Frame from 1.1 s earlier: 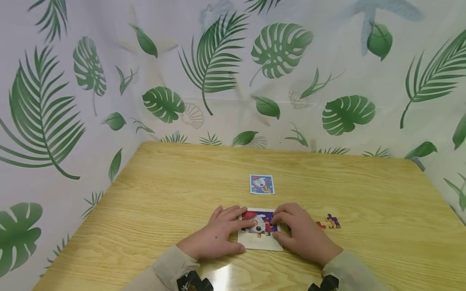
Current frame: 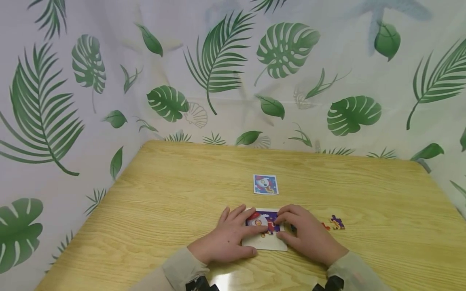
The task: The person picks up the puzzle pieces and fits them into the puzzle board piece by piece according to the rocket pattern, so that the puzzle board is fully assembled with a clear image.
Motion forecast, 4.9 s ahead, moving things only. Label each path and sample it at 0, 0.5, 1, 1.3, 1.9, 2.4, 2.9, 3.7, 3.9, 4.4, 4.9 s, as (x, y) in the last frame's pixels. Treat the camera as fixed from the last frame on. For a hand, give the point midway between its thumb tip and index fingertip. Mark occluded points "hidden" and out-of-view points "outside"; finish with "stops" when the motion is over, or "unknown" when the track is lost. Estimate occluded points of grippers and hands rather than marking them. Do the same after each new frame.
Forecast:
blue and red puzzle piece: (296, 226) (296, 226) (296, 226) (296, 226) (295, 225) (295, 225) (267, 233) (253, 233) stops
left hand: (269, 231) (268, 231) (264, 226) (258, 222) (256, 221) unknown
right hand: (279, 222) (278, 223) (281, 222) (284, 218) (298, 219) (298, 219) (274, 227) (260, 228) (259, 227) (261, 227) (280, 219)

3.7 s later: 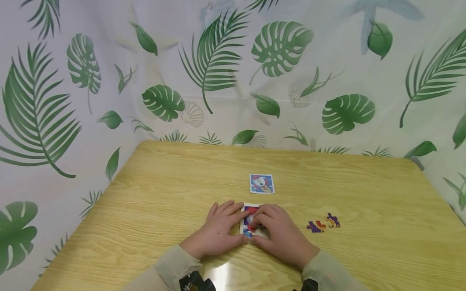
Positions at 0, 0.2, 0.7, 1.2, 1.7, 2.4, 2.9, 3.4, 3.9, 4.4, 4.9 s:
purple and orange puzzle piece: (316, 226) (316, 226) (316, 226) (316, 226) (316, 226) (313, 222) (312, 220) (279, 229) (264, 234) stops
left hand: (255, 216) (255, 215) (255, 216) (255, 216) (254, 214) (254, 216) (256, 220) (258, 220) (258, 220) (262, 230) (257, 230)
right hand: (256, 227) (255, 226) (257, 225) (276, 218) (301, 214) (315, 218) (313, 217) (285, 223) (269, 229) stops

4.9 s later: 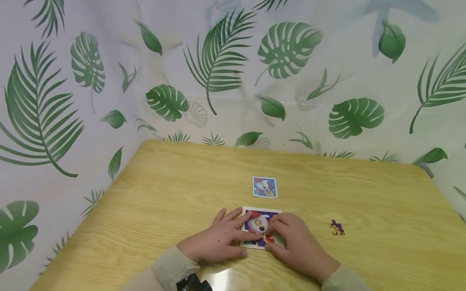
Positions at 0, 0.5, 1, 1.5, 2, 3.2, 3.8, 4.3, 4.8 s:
purple and yellow puzzle piece: (337, 228) (337, 228) (337, 228) (337, 228) (337, 228) (338, 227) (338, 229) (339, 228) (299, 236)
right hand: (270, 233) (273, 236) (275, 240) (274, 240) (283, 234) (328, 218) (330, 218) (331, 219) (295, 227)

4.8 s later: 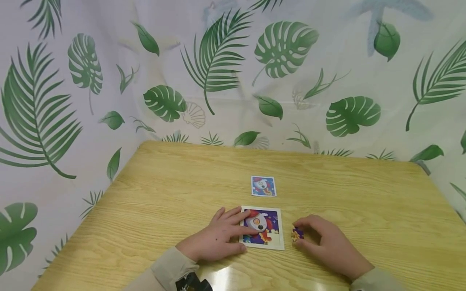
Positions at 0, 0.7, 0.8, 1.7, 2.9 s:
purple and yellow puzzle piece: (298, 234) (275, 238) stops
right hand: (294, 225) (275, 231) (275, 231) (276, 231) (277, 226)

